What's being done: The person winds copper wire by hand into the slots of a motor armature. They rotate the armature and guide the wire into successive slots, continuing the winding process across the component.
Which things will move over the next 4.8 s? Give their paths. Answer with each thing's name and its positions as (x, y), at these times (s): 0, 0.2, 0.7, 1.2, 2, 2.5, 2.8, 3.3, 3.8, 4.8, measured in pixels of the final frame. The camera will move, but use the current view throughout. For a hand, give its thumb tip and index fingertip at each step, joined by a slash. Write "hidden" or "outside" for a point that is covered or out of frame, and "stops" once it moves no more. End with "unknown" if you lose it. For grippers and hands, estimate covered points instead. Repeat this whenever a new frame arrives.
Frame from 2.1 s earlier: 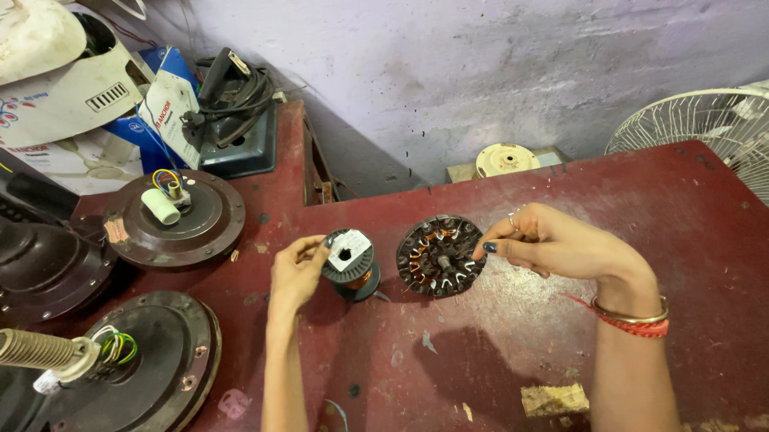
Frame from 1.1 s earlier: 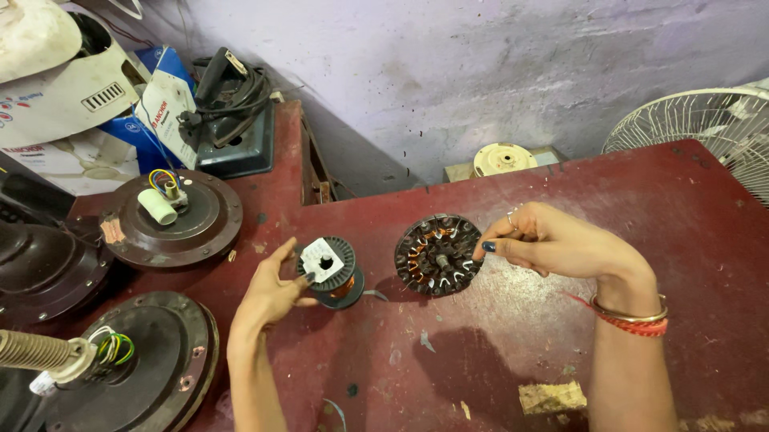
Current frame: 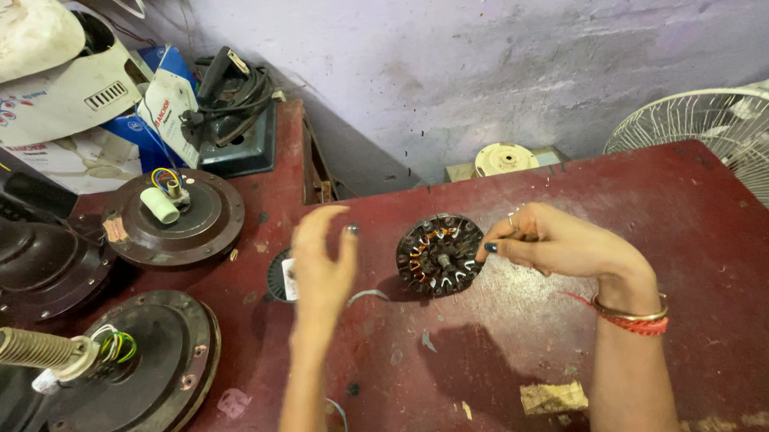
thin copper wire strand: (479, 254) (481, 256) (478, 244) (463, 193) (445, 198) (420, 203) (412, 214) (446, 210) (443, 198) (439, 197)
left hand: (348, 235)/(341, 211) (418, 246)/(412, 212) (405, 269)/(430, 240) (408, 269)/(430, 238) (407, 267)/(428, 237) stops
right hand: (495, 255)/(481, 265) (497, 253)/(483, 265) (502, 245)/(482, 253) (478, 192)/(455, 188) (453, 195)/(438, 180) (424, 203)/(419, 189) (420, 218)/(408, 207) (463, 213)/(450, 204) (457, 200)/(428, 173) (449, 191)/(434, 173)

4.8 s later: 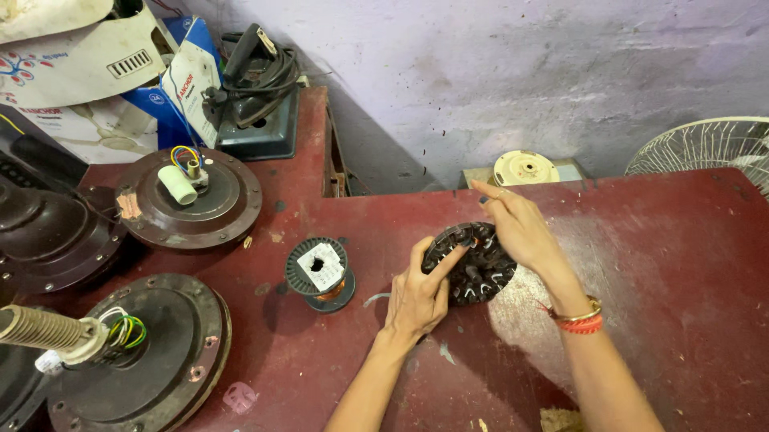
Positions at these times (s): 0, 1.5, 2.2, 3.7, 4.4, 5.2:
thin copper wire strand: (479, 206) (459, 249) (473, 277) (459, 297) (451, 289) (455, 279)
left hand: (441, 277)/(463, 245) (445, 276)/(448, 231) (446, 275)/(447, 234) (415, 290)/(404, 304) (452, 304)/(455, 297) (458, 314)/(458, 311)
right hand: (492, 202)/(476, 180) (476, 269)/(459, 242) (487, 278)/(498, 284) (471, 331)/(460, 323) (495, 310)/(484, 295) (464, 274)/(452, 264)

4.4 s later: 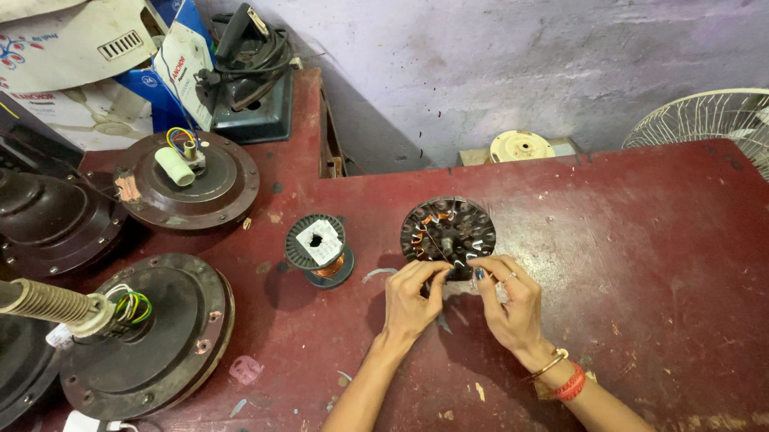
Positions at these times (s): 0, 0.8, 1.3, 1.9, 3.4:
thin copper wire strand: (442, 258) (445, 248) (450, 248) (477, 238) (448, 235)
left hand: (444, 272)/(446, 266) (449, 281)/(449, 277) (420, 236)/(408, 210) (442, 232)/(439, 215) (442, 227)/(439, 218)
right hand: (484, 275)/(473, 262) (454, 243)/(443, 235) (464, 254)/(448, 252) (494, 242)/(483, 250) (454, 239)/(453, 231)

